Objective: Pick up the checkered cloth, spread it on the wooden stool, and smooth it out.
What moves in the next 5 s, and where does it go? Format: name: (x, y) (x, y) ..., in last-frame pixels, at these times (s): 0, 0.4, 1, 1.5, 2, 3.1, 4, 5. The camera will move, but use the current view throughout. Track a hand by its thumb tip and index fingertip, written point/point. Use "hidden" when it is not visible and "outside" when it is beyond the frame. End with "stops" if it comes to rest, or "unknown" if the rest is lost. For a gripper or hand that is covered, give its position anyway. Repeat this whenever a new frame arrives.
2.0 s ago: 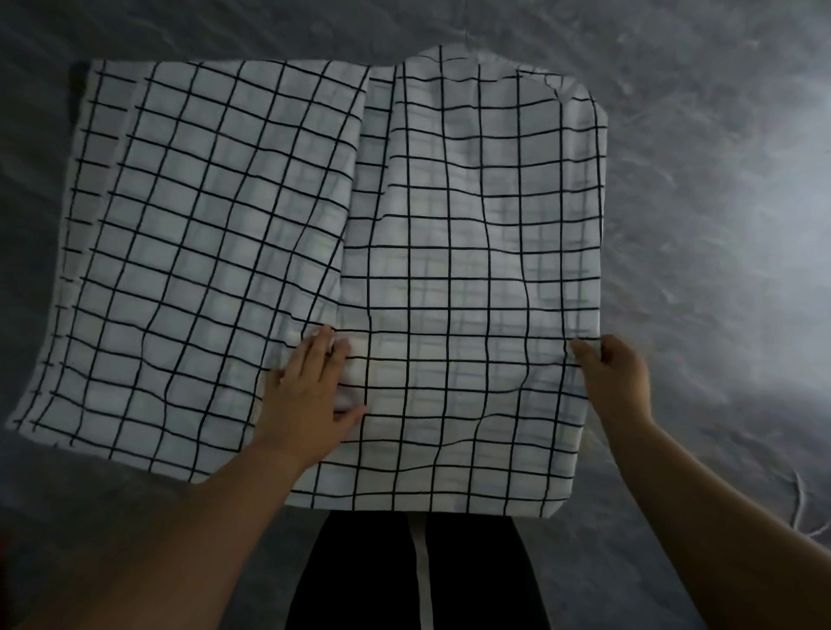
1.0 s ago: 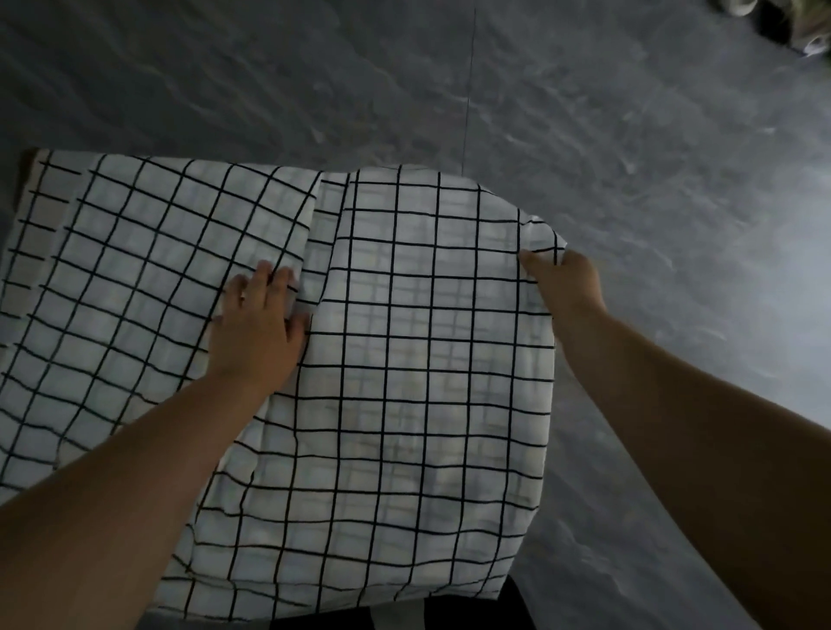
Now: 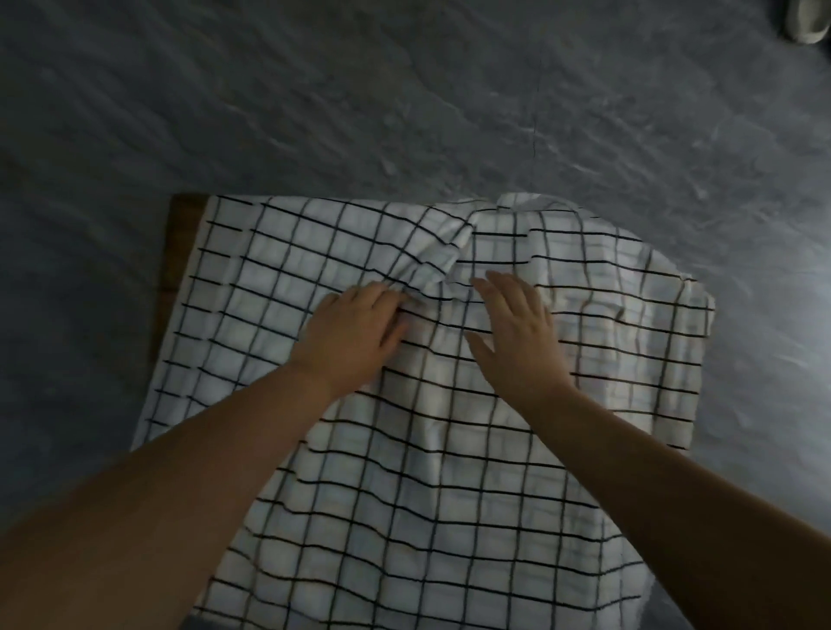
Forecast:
white checkered cloth: (422, 416) (381, 384) (380, 380) (374, 392) (348, 401) (322, 385) (380, 370) (423, 380)
left hand: (402, 320)/(396, 301) (238, 260)/(202, 219) (256, 265)/(231, 275) (257, 274)/(219, 257) (203, 275)/(193, 279) (192, 246)/(153, 195) (452, 326)/(457, 265) (484, 363)/(488, 299)
right hand: (468, 329)/(477, 276) (411, 293)/(435, 249) (400, 301)/(429, 253) (393, 309)/(426, 255) (387, 301)/(426, 256) (429, 260)/(453, 210) (621, 240)/(652, 221) (645, 239)/(641, 255)

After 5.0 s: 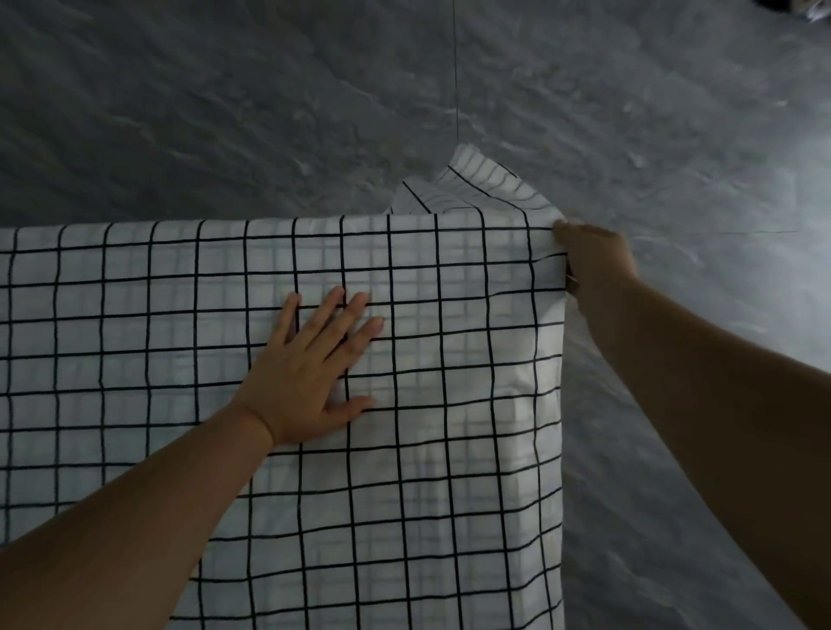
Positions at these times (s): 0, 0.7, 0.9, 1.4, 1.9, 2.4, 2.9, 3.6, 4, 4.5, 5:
white checkered cloth: (299, 422) (270, 426) (251, 447) (227, 477) (261, 528) (280, 530) (309, 542) (291, 531) (286, 530) (263, 544) (237, 538)
left hand: (373, 392)/(374, 315) (371, 391)/(368, 312) (372, 390)/(371, 312) outside/(373, 583) outside/(383, 625) outside/(384, 619) outside/(385, 617) outside outside outside/(351, 574) outside/(352, 578)
right hand: (548, 223)/(545, 242) (430, 286)/(448, 221) (437, 299)/(455, 230) (470, 605)/(472, 558) outside (531, 602)/(521, 566) outside outside outside (448, 615)/(495, 543) outside/(440, 554)

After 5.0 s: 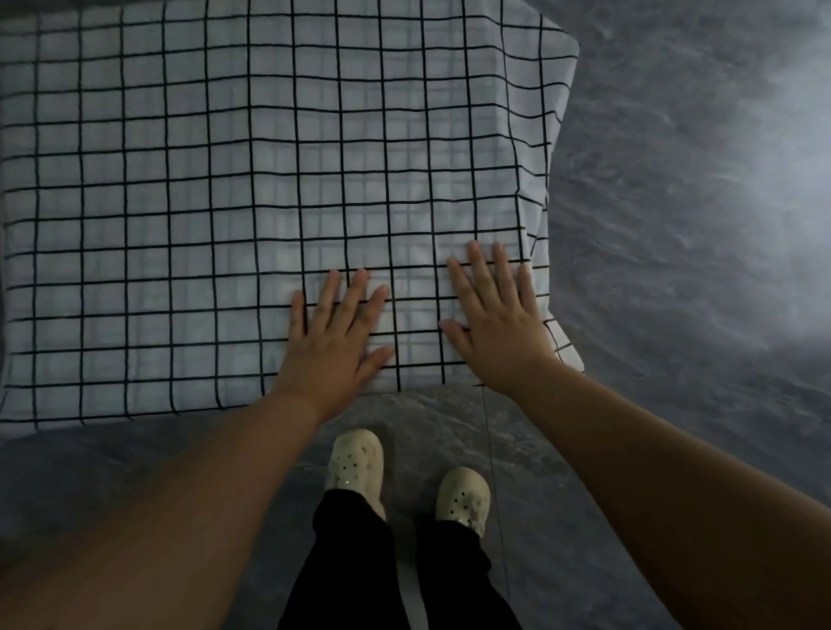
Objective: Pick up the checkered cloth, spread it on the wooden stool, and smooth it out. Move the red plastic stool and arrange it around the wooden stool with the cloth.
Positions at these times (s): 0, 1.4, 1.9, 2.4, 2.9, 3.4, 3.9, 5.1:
white checkered cloth: (279, 208) (235, 218) (226, 230) (260, 214) (56, 175) stops
left hand: (390, 345)/(380, 286) (4, 364)/(59, 374) outside (133, 407)/(112, 327) unknown
right hand: (442, 319)/(455, 258) (109, 409)/(139, 333) (79, 432)/(109, 352) (142, 369)/(174, 293) unknown

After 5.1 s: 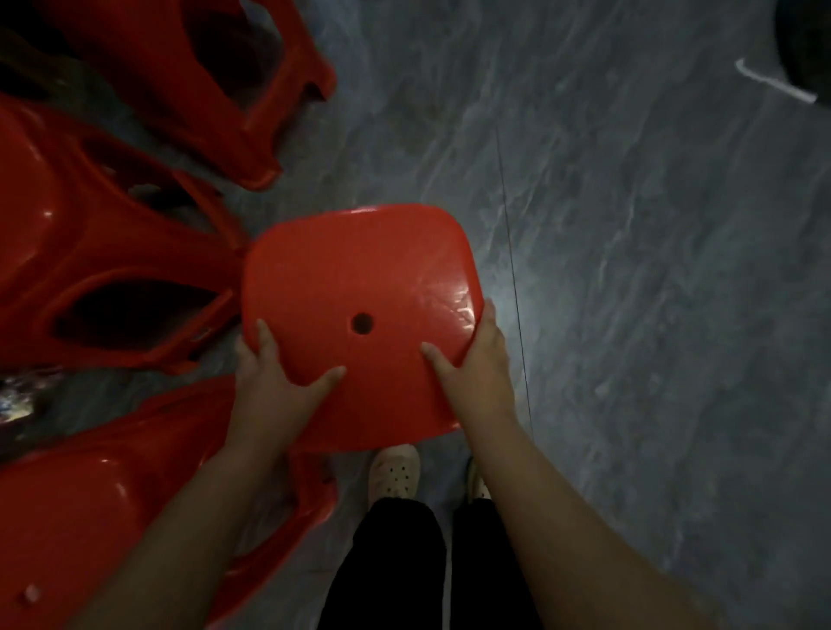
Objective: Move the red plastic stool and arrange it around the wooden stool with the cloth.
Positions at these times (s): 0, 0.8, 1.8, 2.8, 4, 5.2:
plain red plastic stool: (361, 325) (782, 466) (740, 476) stops
plain red plastic stool: (84, 526) (84, 526) (84, 526) (167, 542) outside hidden
plain red plastic stool: (84, 234) (84, 234) (84, 234) (84, 234) hidden (74, 219)
left hand: (342, 367)/(259, 316) outside (600, 460)/(563, 393) outside outside outside
right hand: (421, 340)/(489, 293) outside (816, 551)/outside outside/(220, 614) outside outside

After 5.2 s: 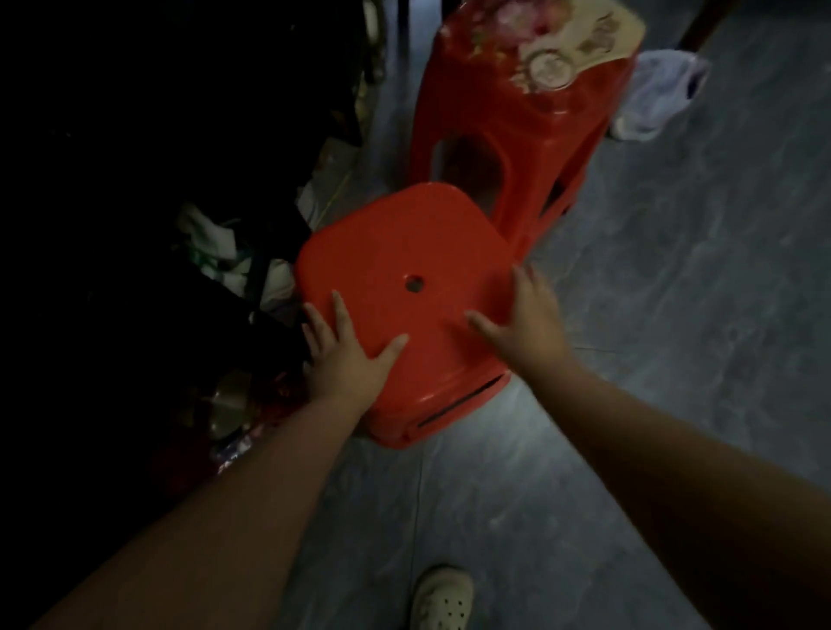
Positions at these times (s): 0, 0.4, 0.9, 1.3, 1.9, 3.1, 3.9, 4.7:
plain red plastic stool: (413, 296) (415, 291) (538, 328) outside outside outside hidden hidden
left hand: (405, 336)/(332, 290) (415, 331)/(324, 289) (546, 380)/(470, 319) outside outside outside outside unknown
right hand: (463, 314)/(516, 263) (442, 292)/(505, 245) (592, 333)/(644, 292) outside outside outside outside unknown

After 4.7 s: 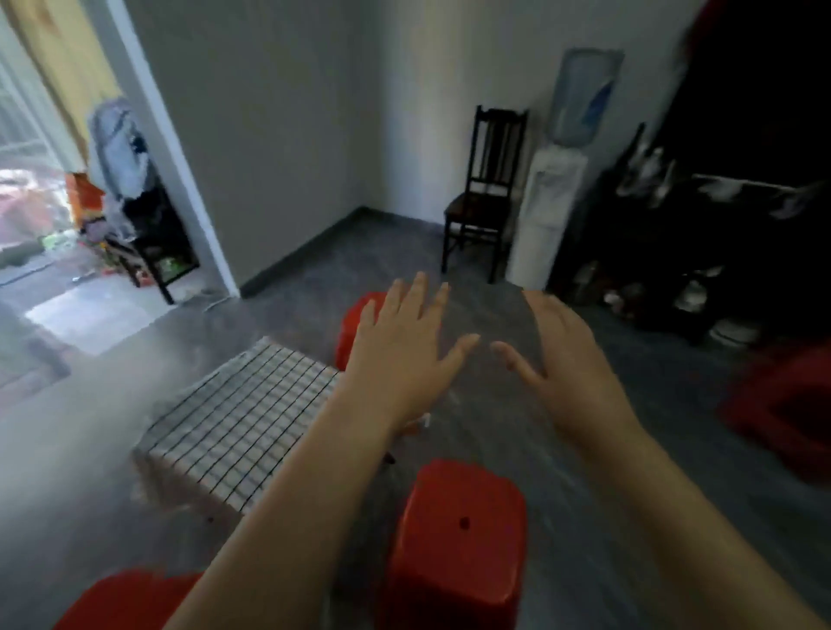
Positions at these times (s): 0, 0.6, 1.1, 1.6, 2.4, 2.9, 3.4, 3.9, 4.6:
red stool with floral seat: (786, 403) (786, 403) (786, 403) (786, 403) (830, 424) (821, 420) (798, 263) (652, 143) (475, 182)
left hand: (475, 328)/(447, 270) outside outside outside outside outside outside (818, 84)/(807, 60) (574, 99)/(553, 92)
right hand: (493, 342)/(526, 280) outside outside outside outside unknown

